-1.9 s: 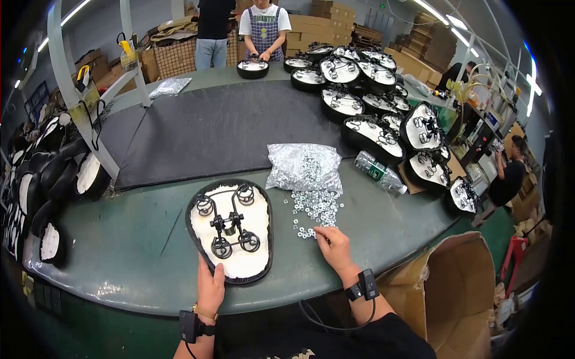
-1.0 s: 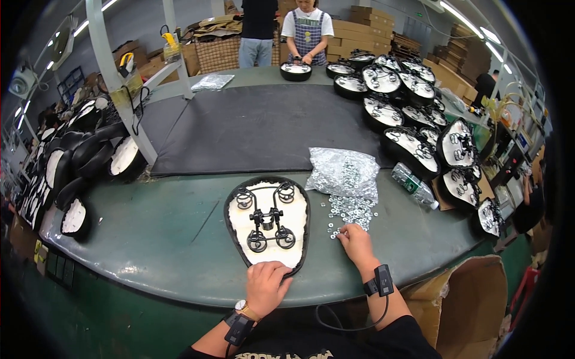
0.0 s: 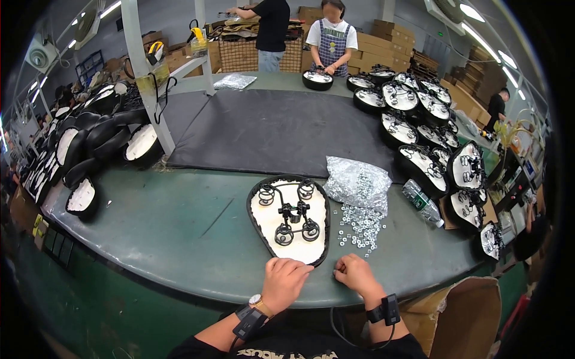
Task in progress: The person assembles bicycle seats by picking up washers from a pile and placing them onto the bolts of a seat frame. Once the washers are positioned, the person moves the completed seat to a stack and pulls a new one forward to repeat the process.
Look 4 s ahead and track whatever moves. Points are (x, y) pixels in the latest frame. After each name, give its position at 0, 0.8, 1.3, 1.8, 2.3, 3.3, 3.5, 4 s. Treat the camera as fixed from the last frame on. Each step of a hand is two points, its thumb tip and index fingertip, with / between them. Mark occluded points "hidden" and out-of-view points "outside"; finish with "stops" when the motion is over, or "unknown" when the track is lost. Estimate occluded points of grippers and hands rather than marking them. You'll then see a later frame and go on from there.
small silver washer: (335, 271) (291, 271) (289, 248) (286, 246) (283, 243) hidden hidden hidden
left hand: (305, 275)/(311, 267) (286, 277)/(287, 274) (273, 246)/(272, 242) (274, 246)/(275, 241) (273, 245)/(275, 241) (273, 250)/(275, 239) (281, 264)/(279, 244) (297, 274)/(278, 241)
right hand: (336, 271)/(339, 268) (293, 273)/(297, 271) (293, 252)/(290, 244) (291, 249)/(293, 252) (289, 248)/(289, 250) stops

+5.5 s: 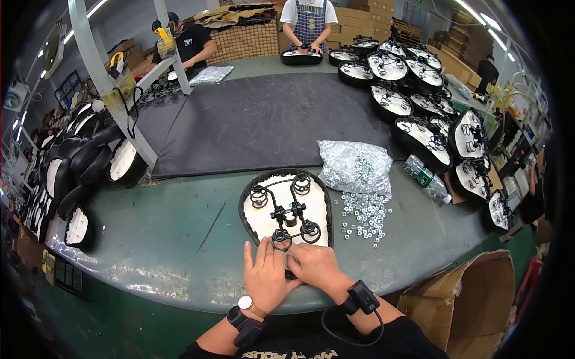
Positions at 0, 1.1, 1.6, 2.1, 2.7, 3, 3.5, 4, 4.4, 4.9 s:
black bicycle seat with white underside and springs: (287, 216) (285, 218) (285, 220) (289, 234) (284, 239) stops
small silver washer: hidden hidden (346, 235) (347, 258) (332, 265) (287, 258) hidden hidden hidden hidden
left hand: (304, 278)/(281, 242) (297, 277)/(276, 241) (281, 261)/(260, 236) (241, 220)/(242, 213) (272, 282)/(264, 263) (276, 284)/(269, 262) (274, 281)/(270, 262) (288, 282)/(271, 261) (283, 281)/(272, 259) (279, 282)/(271, 258)
right hand: (290, 255)/(292, 254) (289, 257)/(288, 250) (347, 239)/(347, 234) (346, 259)/(350, 259) (331, 268)/(334, 264) (290, 260)/(291, 256) (284, 257)/(292, 252) (287, 266)/(286, 255) (278, 277)/(280, 259) (276, 284)/(279, 261)

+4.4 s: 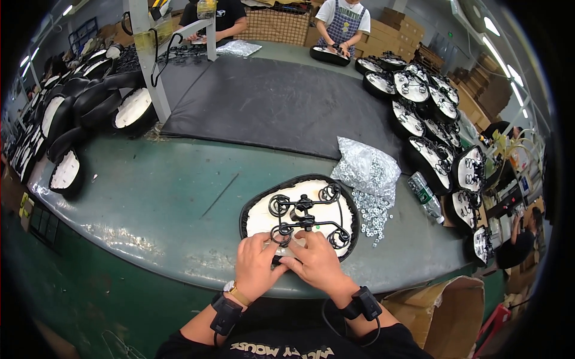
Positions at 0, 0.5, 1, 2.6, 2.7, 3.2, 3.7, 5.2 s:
black bicycle seat with white underside and springs: (300, 219) (301, 219) (302, 220) (295, 212) (295, 212) (295, 212) (296, 210) (295, 206)
small silver washer: hidden hidden hidden (338, 246) (340, 244) (294, 245) (290, 232) hidden
left hand: (286, 263)/(281, 239) (281, 264)/(280, 238) (279, 263)/(277, 229) (256, 247)/(241, 223) (265, 253)/(250, 227) (278, 261)/(272, 236) (279, 265)/(279, 238) (277, 267)/(272, 233)
right hand: (283, 258)/(288, 241) (279, 266)/(287, 243) (283, 269)/(288, 247) (342, 245)/(341, 246) (343, 246)/(342, 245) (298, 247)/(297, 240) (279, 237)/(286, 233) (278, 261)/(285, 241)

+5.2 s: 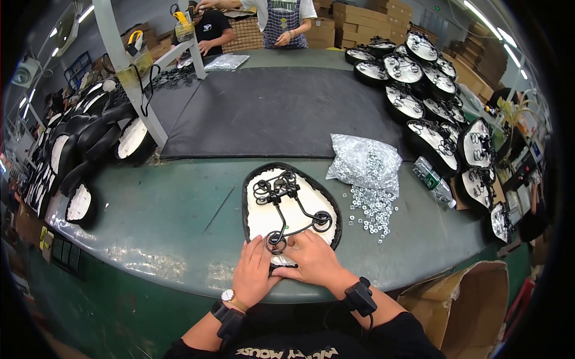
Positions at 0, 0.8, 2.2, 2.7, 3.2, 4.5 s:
left hand: (281, 275)/(270, 242) (272, 262)/(244, 239) (300, 275)/(294, 248) (297, 274)/(292, 252) (297, 276)/(294, 254) (275, 276)/(266, 249)
right hand: (278, 268)/(284, 249) (334, 216)/(336, 210) (308, 246)/(304, 239) (305, 247)/(299, 239) (308, 268)/(303, 247) (322, 242)/(327, 230)

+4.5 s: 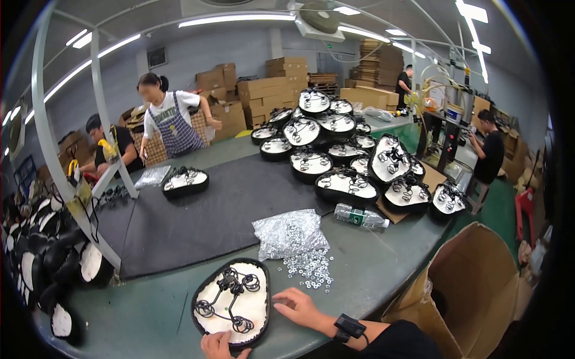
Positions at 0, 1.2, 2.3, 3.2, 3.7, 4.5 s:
black bicycle seat with white underside and springs: (232, 302) (340, 156) stops
black bicycle seat with white underside and springs: (185, 182) (185, 182) (185, 182) (207, 230) (235, 319) (242, 300)
left hand: (248, 350)/(229, 331) (250, 318)/(245, 310) (257, 316)/(257, 310) (236, 307)/(231, 296) (219, 347)/(210, 333) (279, 340)/(268, 323)
right hand: (272, 311)/(272, 300) (345, 159)/(350, 157) (196, 201)/(208, 197) (230, 239)/(227, 234) (291, 274)/(284, 268) (289, 314)/(288, 308)

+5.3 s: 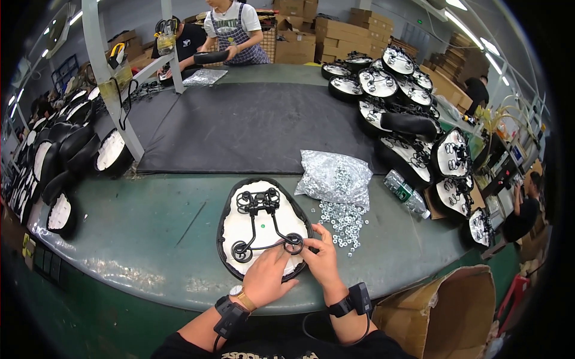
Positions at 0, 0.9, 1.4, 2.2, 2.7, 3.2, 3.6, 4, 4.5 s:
small silver washer: hidden hidden hidden hidden (334, 236) (313, 263) (261, 283) (258, 258) (258, 254)
left hand: (295, 282)/(292, 248) (299, 277)/(288, 246) (299, 277)/(293, 245) (298, 276)/(289, 244) (296, 276)/(289, 246) (281, 287)/(286, 276) (257, 290)/(256, 283) (246, 262)/(245, 258) (251, 257)/(248, 252)
right hand: (297, 249)/(299, 242) (299, 259)/(295, 244) (299, 265)/(301, 245) (297, 271)/(303, 250) (334, 242)/(336, 233) (312, 263)/(313, 259) (263, 282)/(263, 285) (262, 262)/(258, 255) (264, 260)/(258, 254)

